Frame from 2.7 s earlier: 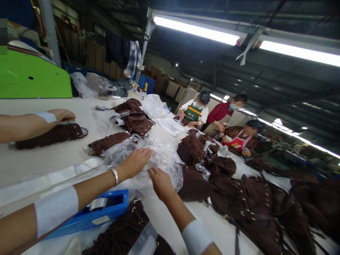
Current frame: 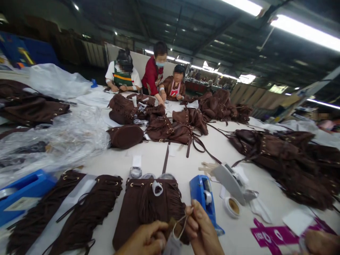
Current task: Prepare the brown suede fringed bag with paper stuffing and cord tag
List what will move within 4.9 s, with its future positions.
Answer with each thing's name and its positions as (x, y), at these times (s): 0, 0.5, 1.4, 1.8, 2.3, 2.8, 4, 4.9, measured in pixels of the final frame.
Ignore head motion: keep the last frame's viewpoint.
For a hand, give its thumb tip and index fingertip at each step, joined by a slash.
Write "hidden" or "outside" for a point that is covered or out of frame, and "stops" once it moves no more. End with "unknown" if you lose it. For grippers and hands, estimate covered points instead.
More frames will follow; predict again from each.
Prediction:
brown suede fringed bag: (149, 209) (149, 209) (144, 196) (144, 190) (143, 190) (143, 194) stops
kraft hang tag with white cord: (175, 227) hidden hidden hidden hidden hidden (146, 168) (146, 168)
coiled strap in translucent wrap: (135, 173) (135, 173) (138, 170) (138, 169) (137, 167) (124, 171) (124, 166) (131, 167)
left hand: (166, 243)/(169, 236) (150, 191)/(156, 182) (137, 173)/(136, 175) (132, 167)/(135, 170) (136, 170)/(136, 168) (127, 171)/(127, 171) (127, 166)/(130, 171) (130, 186)/(131, 184)
right hand: (196, 207)/(192, 208) (161, 178)/(161, 180) (139, 173)/(138, 173) (139, 172)/(139, 174) (136, 169)/(136, 172) (135, 172)/(135, 174) (133, 179)/(128, 178) (135, 179)/(134, 183)

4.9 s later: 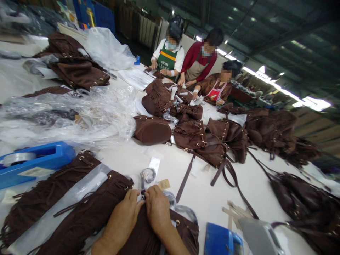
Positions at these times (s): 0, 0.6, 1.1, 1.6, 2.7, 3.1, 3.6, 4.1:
left hand: (140, 199)/(142, 196) (141, 196)/(139, 205) (140, 200)/(142, 196) (142, 192)/(141, 198) (143, 183)/(143, 190) (144, 183)/(143, 190) unknown
right hand: (148, 193)/(145, 197) (153, 196)/(147, 188) (154, 198)/(151, 196) (145, 196)/(144, 195) (150, 192)/(147, 192) (150, 193)/(147, 193) unknown

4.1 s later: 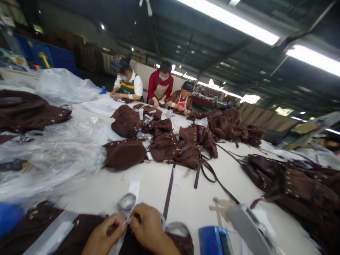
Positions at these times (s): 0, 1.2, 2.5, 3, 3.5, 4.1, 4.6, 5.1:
brown suede fringed bag: (154, 247) (154, 247) (154, 247) (154, 247) (154, 247) (154, 247) (154, 247) outside
kraft hang tag with white cord: hidden hidden (137, 210) (131, 215) (130, 218) (128, 220) hidden hidden
right hand: (133, 221)/(129, 221) (144, 221)/(142, 210) (137, 207)/(139, 210) (132, 218)/(133, 222) (130, 221)/(131, 221) (139, 210)/(137, 212) (134, 233)/(129, 230) (183, 249)/(166, 226)

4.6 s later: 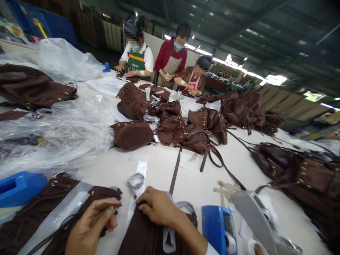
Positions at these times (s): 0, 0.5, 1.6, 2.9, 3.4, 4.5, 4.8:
brown suede fringed bag: (151, 237) (162, 241) (171, 248) (171, 245) (165, 243) (170, 254) outside
coiled strap in translucent wrap: (136, 181) (136, 181) (136, 181) (136, 181) (136, 181) (157, 220) hidden
coiled strap in translucent wrap: (167, 198) (167, 198) (163, 199) (175, 226) hidden hidden hidden
left hand: (115, 209)/(116, 203) (144, 218)/(148, 205) (153, 224)/(163, 217) (157, 234)/(166, 235) (163, 231)/(164, 240) (156, 237)/(158, 236) (150, 234)/(154, 228)
right hand: (143, 205)/(139, 202) (188, 223)/(173, 203) (186, 211)/(184, 198) (183, 229)/(167, 231) (172, 251)/outside (163, 235)/(158, 218) (158, 232)/(153, 226)

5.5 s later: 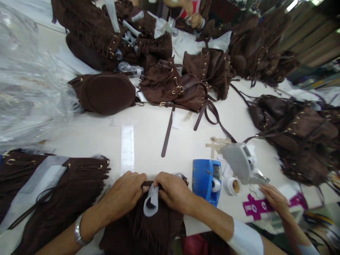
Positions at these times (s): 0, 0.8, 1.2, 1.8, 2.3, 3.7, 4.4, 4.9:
brown suede fringed bag: (146, 221) (140, 237) (135, 250) outside outside hidden hidden hidden
left hand: (144, 185)/(142, 189) (133, 194)/(143, 186) (99, 208)/(111, 185) outside/(116, 225) outside/(114, 248) unknown
right hand: (161, 192)/(155, 188) (149, 203)/(147, 194) (150, 225)/(153, 208) unknown

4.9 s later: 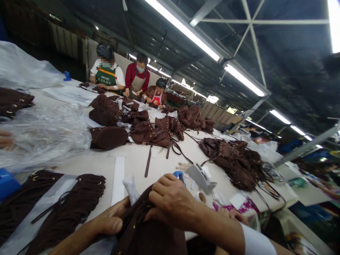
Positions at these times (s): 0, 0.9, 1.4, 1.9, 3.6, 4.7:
brown suede fringed bag: (151, 228) outside (141, 214) (146, 225) (125, 214) (136, 205)
kraft hang tag with white cord: hidden hidden (113, 163) (115, 199) hidden (104, 203)
left hand: (121, 225)/(149, 199) (120, 239)/(144, 216) (133, 208)/(134, 187) (134, 216)/(137, 197) (105, 218)/(106, 221) (115, 203)/(116, 201)
right hand: (143, 222)/(155, 202) outside/(141, 233) (152, 202)/(150, 198) (159, 199)/(152, 192) (125, 192)/(118, 188) (142, 181)/(139, 181)

